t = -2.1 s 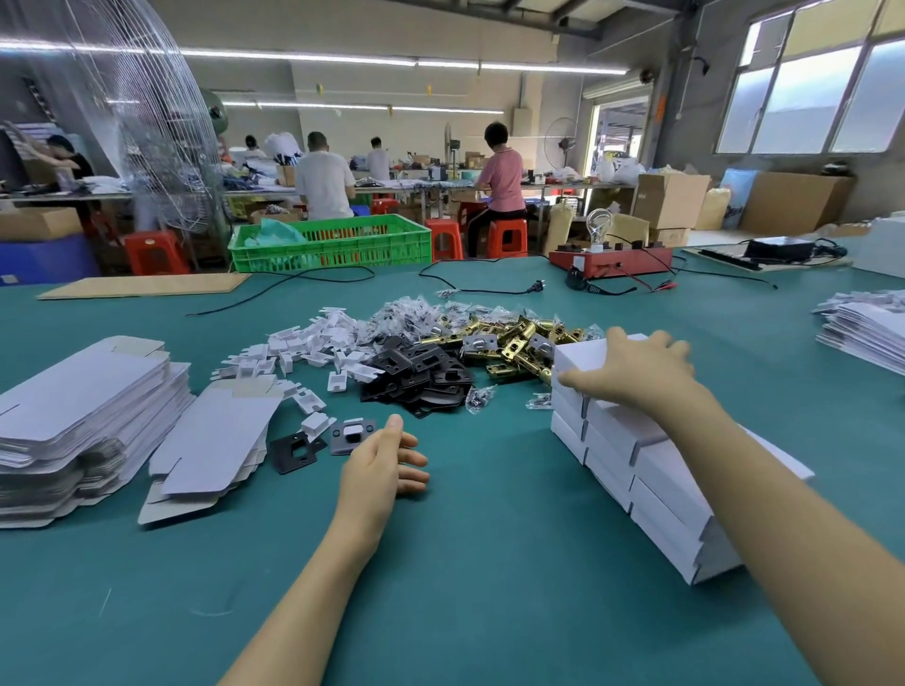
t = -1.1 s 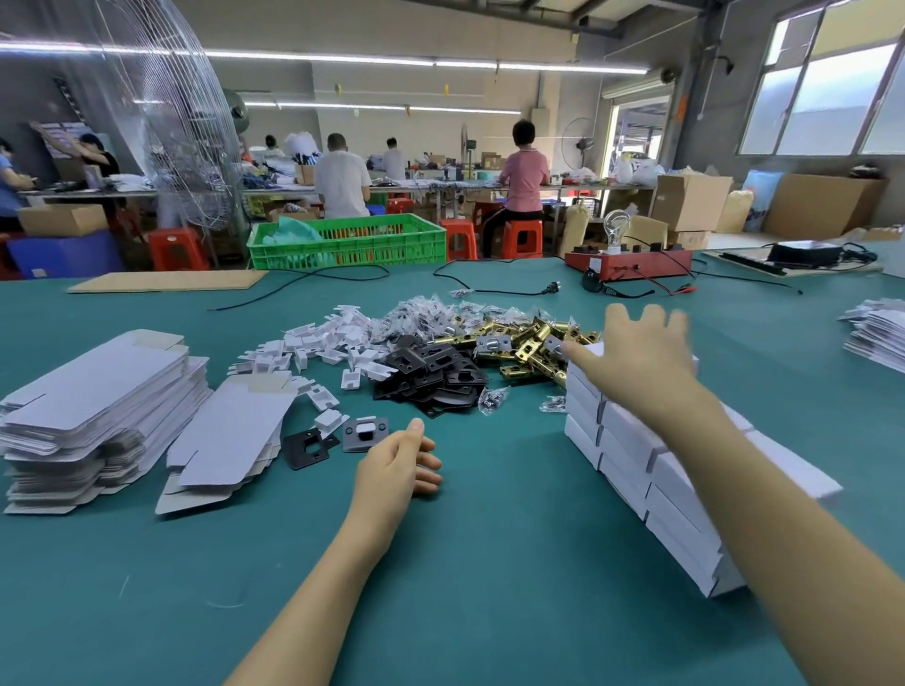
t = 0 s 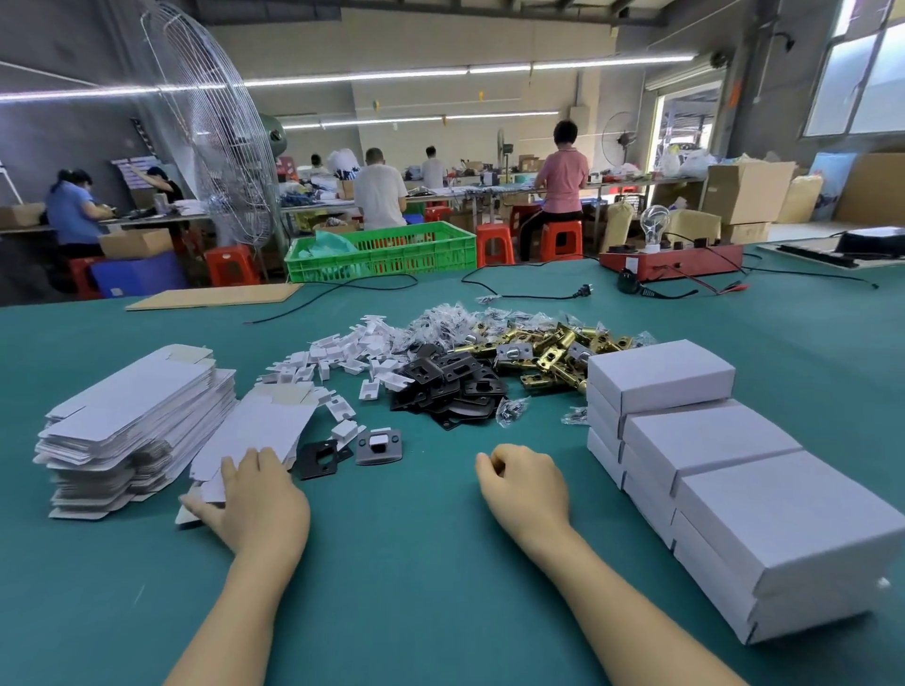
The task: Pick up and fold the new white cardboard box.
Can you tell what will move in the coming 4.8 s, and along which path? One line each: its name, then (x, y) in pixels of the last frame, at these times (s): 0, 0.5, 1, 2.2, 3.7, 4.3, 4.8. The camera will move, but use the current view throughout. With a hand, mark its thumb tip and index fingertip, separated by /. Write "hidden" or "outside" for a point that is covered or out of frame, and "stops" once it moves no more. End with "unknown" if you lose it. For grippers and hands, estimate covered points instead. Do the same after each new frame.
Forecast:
white folding carton: (259, 431) (345, 387) (483, 409) (436, 405) (438, 420) (435, 437) (472, 440)
left hand: (268, 484)/(269, 469) (310, 440)/(324, 416) (484, 506)/(438, 421) (401, 469)/(399, 389) (464, 445)/(418, 414) (430, 422)/(428, 417) (464, 442)/(477, 420)
right hand: (487, 450)/(505, 481) (467, 432)/(487, 475) (473, 429)/(456, 431) (440, 419)/(463, 379) (428, 409)/(439, 392) (472, 360)/(483, 355) (532, 388)/(503, 416)

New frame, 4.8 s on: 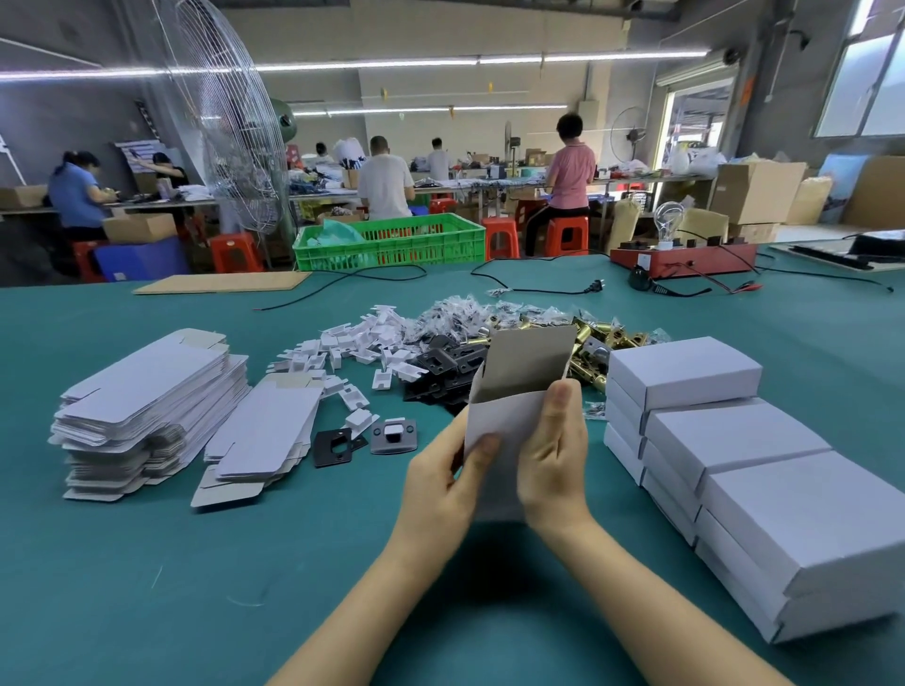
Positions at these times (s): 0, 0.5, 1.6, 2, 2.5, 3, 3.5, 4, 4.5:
white folding carton: (505, 431) (480, 423) (467, 440) (475, 441) (474, 450) (473, 453) (476, 446) (477, 454) (476, 456)
left hand: (491, 433)/(503, 412) (436, 374)/(474, 364) (433, 373)/(456, 349) (437, 373)/(462, 351) (436, 384)/(459, 380) (448, 364)/(455, 357) (442, 363)/(461, 352) (448, 368)/(463, 359) (447, 367)/(465, 371)
right hand: (566, 380)/(530, 408) (534, 354)/(487, 363) (485, 369)/(472, 367) (505, 370)/(489, 337) (501, 372)/(484, 370) (492, 359)/(479, 364) (491, 356)/(479, 346) (490, 363)/(482, 359) (493, 361)/(480, 365)

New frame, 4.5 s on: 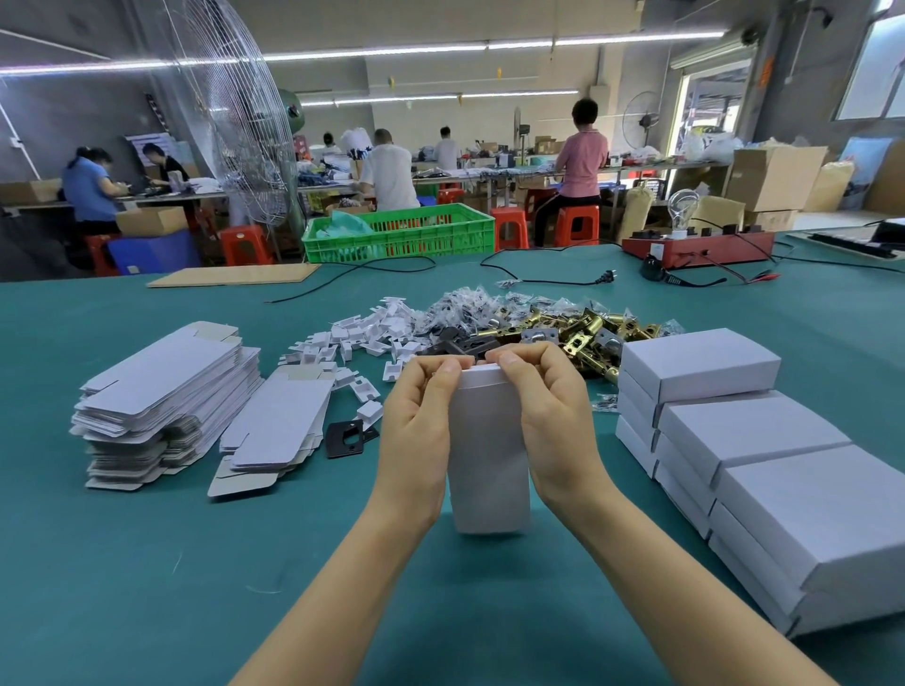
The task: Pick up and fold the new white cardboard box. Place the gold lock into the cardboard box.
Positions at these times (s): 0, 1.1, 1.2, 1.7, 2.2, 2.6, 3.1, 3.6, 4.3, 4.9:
white folding carton: (488, 448) (496, 383) (481, 388) (471, 415) (482, 439) (469, 436) (464, 432) (453, 422) stops
gold lock latch: hidden hidden hidden hidden hidden hidden hidden hidden (571, 363) (521, 355)
left hand: (459, 360)/(476, 364) (497, 405)/(494, 350) (484, 432)/(511, 390) (482, 431)/(454, 386) (470, 424)/(478, 407) (495, 442)/(457, 416) (482, 440)/(468, 423) (471, 426)/(452, 434) (471, 426)/(461, 420) (468, 431)/(456, 415)
right hand: (504, 354)/(492, 357) (525, 334)/(514, 354) (510, 348)/(500, 377) (490, 414)/(479, 406) (488, 430)/(486, 400) (485, 420)/(475, 401) (513, 397)/(489, 407) (570, 394)/(571, 352) (555, 402)/(558, 389) (531, 316)/(548, 324)

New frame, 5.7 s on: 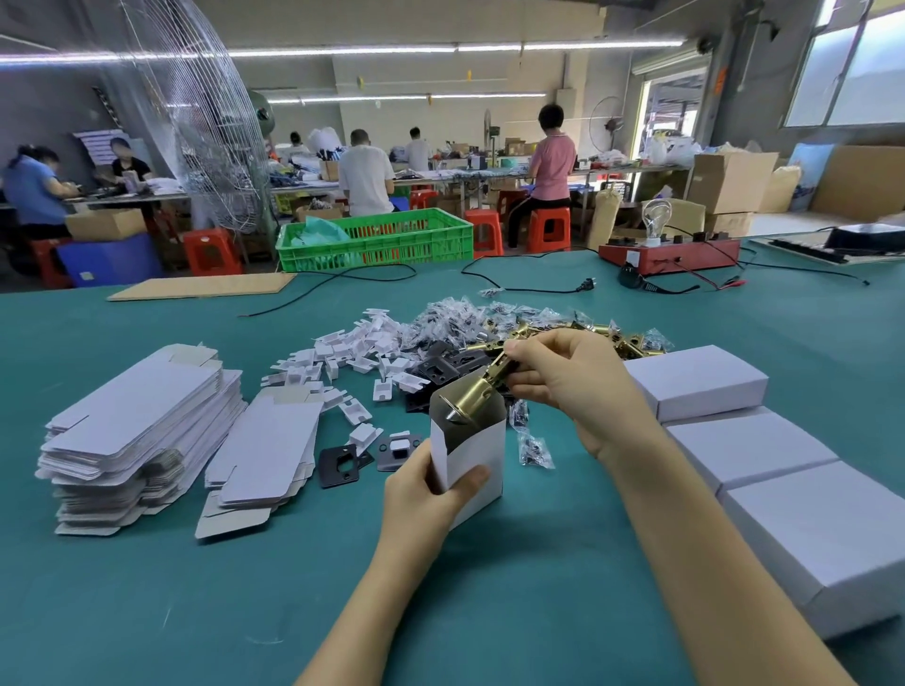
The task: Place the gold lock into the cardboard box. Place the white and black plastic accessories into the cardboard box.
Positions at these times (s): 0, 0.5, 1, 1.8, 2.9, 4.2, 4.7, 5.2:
white folding carton: (468, 453) (467, 456) (471, 452) (385, 438) (346, 440) (422, 440) (456, 443) (463, 450)
white plastic insert: (400, 446) (400, 446) (400, 446) hidden (404, 446) (504, 410) (520, 368) (491, 398)
left hand: (483, 468)/(471, 441) (486, 468)/(469, 449) (484, 469)/(473, 444) (398, 439)/(383, 476) (364, 444)/(347, 483) (438, 450)/(412, 482) (470, 468)/(455, 462) (474, 470)/(465, 440)
right hand: (504, 344)/(511, 355) (471, 368)/(491, 364) (486, 360)/(497, 379) (535, 381)/(550, 406) (405, 427)/(406, 427) (500, 412)/(503, 394) (535, 365)/(532, 351) (511, 397)/(494, 386)

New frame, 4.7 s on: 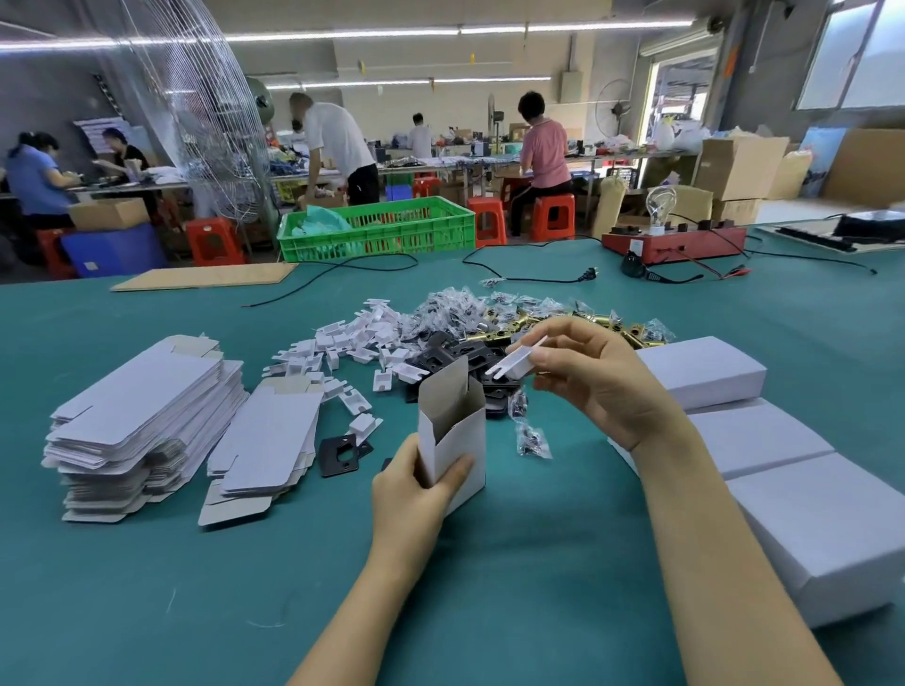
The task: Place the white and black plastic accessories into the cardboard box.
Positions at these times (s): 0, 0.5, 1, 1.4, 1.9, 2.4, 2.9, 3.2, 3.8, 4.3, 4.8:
white folding carton: (452, 434) (459, 441) (461, 449) (459, 450) (459, 445) (454, 445) (455, 443) (453, 448) (453, 437) (416, 425) (425, 425)
white plastic insert: (515, 361) (486, 390) (460, 409) (458, 415) (462, 405) (449, 410) (461, 400) (440, 423) hidden hidden hidden
left hand: (467, 459)/(452, 453) (471, 461)/(462, 431) (478, 464)/(462, 447) (477, 463)/(465, 441) (472, 464)/(464, 434) (472, 460)/(466, 425) (472, 459)/(465, 424) (471, 459)/(462, 432) (477, 464)/(463, 432) (433, 439)/(415, 449) (447, 450)/(432, 430)
right hand: (530, 357)/(527, 344) (506, 389)/(489, 379) (449, 409)/(473, 386) (448, 414)/(468, 397) (482, 379)/(469, 385) (473, 384)/(460, 391) (482, 374)/(464, 372) (452, 398)/(429, 404) (510, 354)/(501, 352) (540, 390)/(533, 401) (521, 440)/(531, 420)

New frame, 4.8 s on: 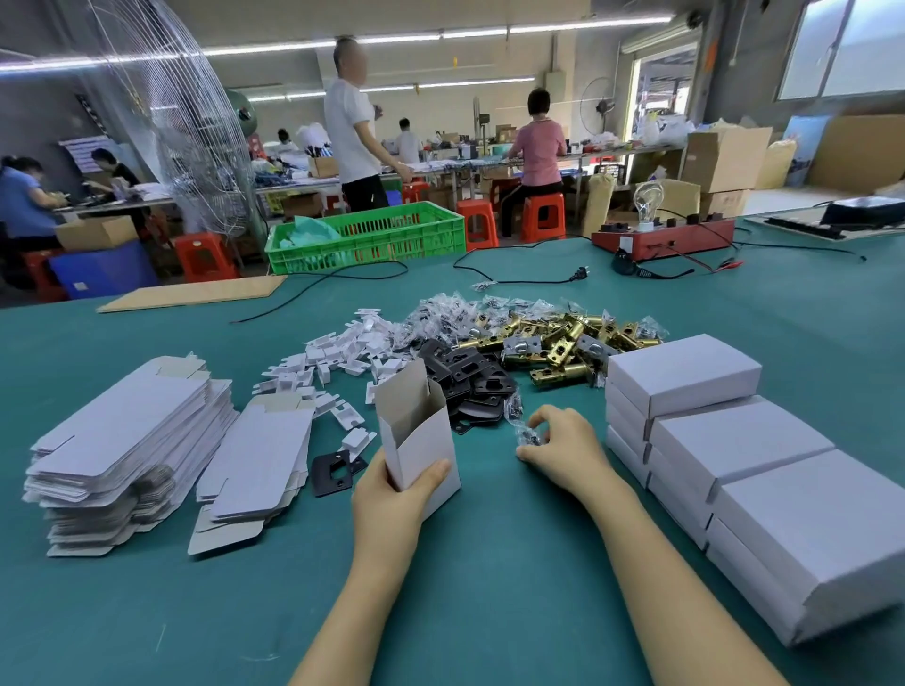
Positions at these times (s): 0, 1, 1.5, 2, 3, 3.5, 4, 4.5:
white folding carton: (419, 438) (416, 439) (447, 445) (444, 443) (451, 453) (450, 457) (432, 445) (434, 443)
black plastic plate: hidden (479, 386) (520, 365) (501, 361) (475, 370) (446, 433) hidden hidden
left hand: (443, 463)/(426, 444) (442, 458)/(427, 441) (476, 480)/(456, 448) (471, 481)/(455, 446) (478, 485)/(459, 451) (471, 486)/(463, 446) (460, 472)/(442, 447) (460, 471)/(443, 443)
right hand: (518, 447)/(528, 426) (484, 376)/(490, 378) (523, 345)/(518, 357) (511, 377)/(501, 363) (500, 362)/(500, 362) (451, 417)/(451, 416) (542, 361)/(544, 366) (531, 442)/(534, 411)

